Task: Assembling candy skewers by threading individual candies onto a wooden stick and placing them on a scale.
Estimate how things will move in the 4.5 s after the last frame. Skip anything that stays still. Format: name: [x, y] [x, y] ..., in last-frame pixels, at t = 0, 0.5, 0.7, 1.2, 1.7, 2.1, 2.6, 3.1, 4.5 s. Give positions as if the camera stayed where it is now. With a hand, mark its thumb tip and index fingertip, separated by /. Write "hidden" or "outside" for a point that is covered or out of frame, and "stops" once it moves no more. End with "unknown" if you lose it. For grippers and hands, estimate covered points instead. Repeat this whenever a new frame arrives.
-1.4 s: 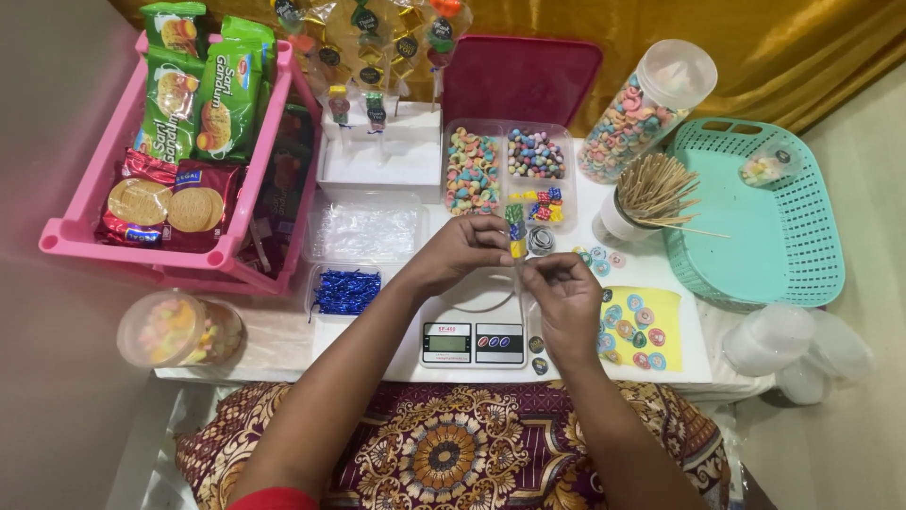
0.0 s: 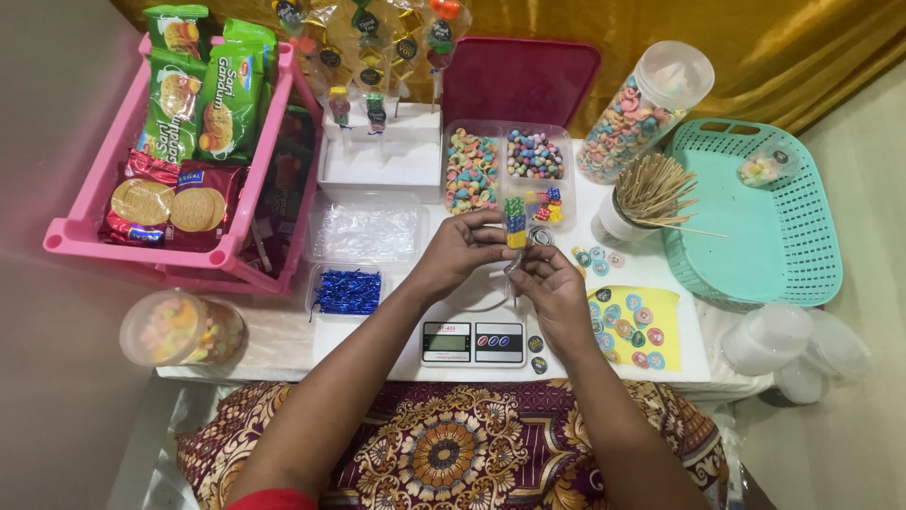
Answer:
wrapped skewer with green, blue and yellow candies: [517, 239] [520, 245] [519, 245] [538, 248] [522, 252] [515, 240] [513, 234] [512, 229] [516, 236]
left hand: [508, 256]/[511, 219] [509, 264]/[516, 229] [507, 263]/[515, 230] [520, 265]/[531, 232] [522, 274]/[524, 257] [516, 260]/[506, 247] [509, 253]/[504, 230] [508, 243]/[500, 222] [508, 252]/[503, 229]
right hand: [511, 271]/[521, 253] [504, 280]/[509, 274] [510, 280]/[509, 275] [514, 283]/[503, 274] [511, 287]/[502, 297] [529, 274]/[507, 259] [512, 268]/[521, 256] [517, 272]/[516, 260] [505, 275]/[525, 224]

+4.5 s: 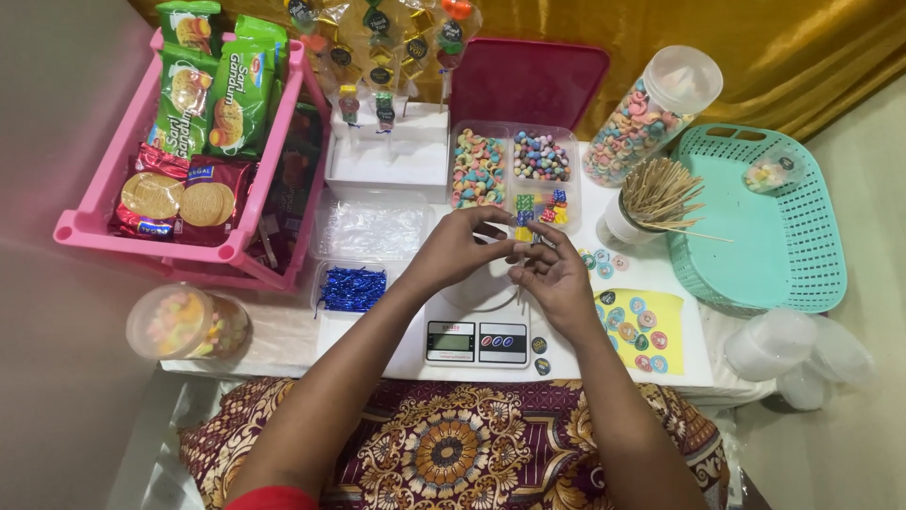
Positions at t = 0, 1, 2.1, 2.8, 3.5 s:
wrapped skewer with green, blue and yellow candies: [522, 235] [514, 239] [512, 238] [511, 239] [501, 241]
blue twist tie: hidden hidden hidden [363, 262] [427, 269]
left hand: [514, 251]/[509, 228] [361, 287]/[363, 281] [364, 278]/[374, 271] [357, 257]/[365, 247] [421, 276]/[427, 270]
right hand: [510, 274]/[530, 223] [501, 276]/[519, 226] [501, 276]/[518, 228] [499, 274]/[516, 226] [493, 280]/[504, 230]

